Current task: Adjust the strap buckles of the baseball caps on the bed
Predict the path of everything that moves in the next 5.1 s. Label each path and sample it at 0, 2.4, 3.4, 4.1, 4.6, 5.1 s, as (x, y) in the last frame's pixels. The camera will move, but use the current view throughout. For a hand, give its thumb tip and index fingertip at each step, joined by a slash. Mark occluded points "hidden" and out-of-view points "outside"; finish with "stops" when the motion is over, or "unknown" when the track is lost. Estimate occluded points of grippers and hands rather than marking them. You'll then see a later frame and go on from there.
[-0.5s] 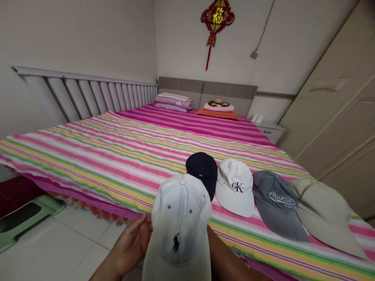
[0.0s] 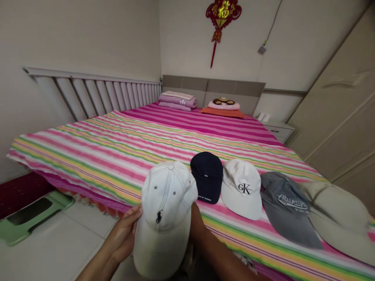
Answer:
white cap with polo logo: (165, 217) (175, 166) stops
beige baseball cap: (340, 220) (340, 220) (340, 220) (340, 220) (343, 213) (333, 212)
left hand: (148, 209)/(150, 203) (175, 186)/(161, 167) (171, 199)/(163, 185) (174, 201)/(170, 194) (176, 201)/(172, 194) (177, 202)/(173, 196)
right hand: (173, 210)/(173, 198) (209, 197)/(209, 202) (260, 218)/(260, 221) (304, 216)/(315, 219) (321, 216)/(343, 221) (315, 219)/(348, 231)

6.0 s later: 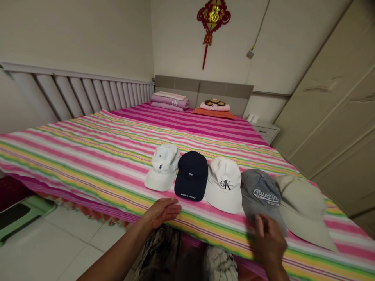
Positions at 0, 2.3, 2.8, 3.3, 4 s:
left hand: (175, 197)/(177, 201) (178, 196)/(176, 196) (182, 215)/(181, 213) (181, 251)/(187, 252) (156, 204)/(154, 179)
right hand: (256, 216)/(255, 214) (292, 217)/(309, 226) (255, 233)/(252, 235) (187, 262)/(191, 272) (254, 239)/(265, 217)

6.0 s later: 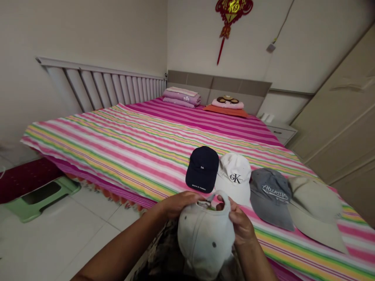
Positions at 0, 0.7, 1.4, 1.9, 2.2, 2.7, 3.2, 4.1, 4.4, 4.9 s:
white cap with polo logo: (206, 237) (218, 249) (211, 247) (189, 230) (155, 179) (155, 157) (160, 152) stops
navy baseball cap: (202, 169) (202, 169) (202, 169) (202, 169) (202, 169) (201, 166) (202, 165) (211, 228) (211, 233) (196, 222)
left hand: (200, 196)/(207, 202) (202, 212)/(215, 205) (209, 206)/(206, 207) (181, 183)/(179, 181) (158, 146)/(158, 143) (156, 125)/(153, 128) (172, 157)/(167, 147) (200, 198)/(216, 189) (209, 198)/(214, 196) (196, 181)/(193, 184)
right hand: (233, 213)/(220, 199) (230, 212)/(230, 217) (227, 209)/(230, 219) (204, 184)/(209, 193) (195, 180)/(194, 187) (209, 183)/(210, 186) (214, 184)/(217, 185) (226, 192)/(225, 205) (228, 192)/(228, 204) (225, 184)/(229, 197)

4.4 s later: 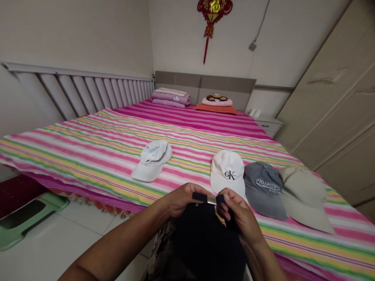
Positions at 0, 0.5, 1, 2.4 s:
navy baseball cap: (210, 238) (194, 228) (157, 150) (155, 156)
white CK cap: (228, 174) (228, 174) (228, 174) (219, 206)
left hand: (206, 200)/(211, 198) (191, 185)/(189, 188) (156, 118)/(157, 124) (197, 168)/(198, 168)
right hand: (224, 192)/(224, 204) (221, 184)/(225, 196) (189, 130)/(187, 135) (230, 229)/(231, 224)

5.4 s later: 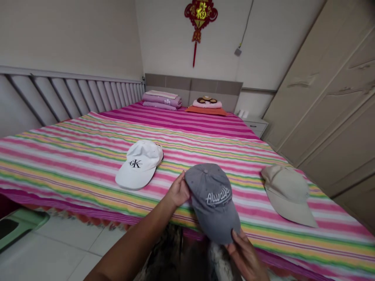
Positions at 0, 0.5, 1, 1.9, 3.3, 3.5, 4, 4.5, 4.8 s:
gray cap with white lettering: (213, 201) (208, 266) (203, 258) (202, 256) (204, 258) (205, 264) (204, 267) (207, 271) (206, 274)
left hand: (186, 171)/(196, 177) (214, 228)/(229, 211) (211, 223)/(215, 207) (204, 221)/(207, 221) (204, 223)/(204, 218) (203, 225)/(201, 215) (203, 223)/(202, 217) (203, 222)/(199, 218) (204, 227)/(200, 222)
right hand: (232, 229)/(228, 224) (236, 219)/(229, 204) (214, 223)/(210, 211) (215, 220)/(207, 213) (218, 212)/(219, 222) (216, 213)/(213, 217) (214, 221)/(208, 223) (219, 213)/(217, 199) (223, 207)/(218, 209)

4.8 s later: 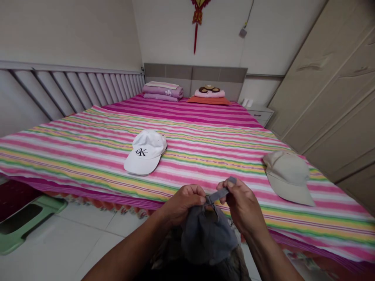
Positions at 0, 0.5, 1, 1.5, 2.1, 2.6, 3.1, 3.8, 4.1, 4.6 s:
gray cap with white lettering: (209, 230) (192, 208) (149, 139) (146, 150) stops
beige baseball cap: (289, 176) (289, 176) (289, 176) (289, 176) (274, 160) (216, 189) (212, 231) (209, 235) (203, 233) (170, 211)
left hand: (207, 200)/(203, 198) (169, 176)/(168, 175) (133, 104)/(134, 105) (149, 153)/(146, 142) (196, 182)/(197, 181) (204, 172)/(207, 160) (215, 194)/(212, 202) (211, 200)/(207, 204) (197, 188)/(193, 195) (154, 171)/(158, 170)
right hand: (224, 184)/(220, 186) (223, 174)/(224, 182) (170, 114)/(172, 119) (242, 173)/(245, 180) (273, 178)/(277, 180) (225, 219)/(230, 223) (220, 194)/(225, 204) (215, 197)/(218, 208) (228, 181)/(229, 189) (194, 178)/(193, 179)

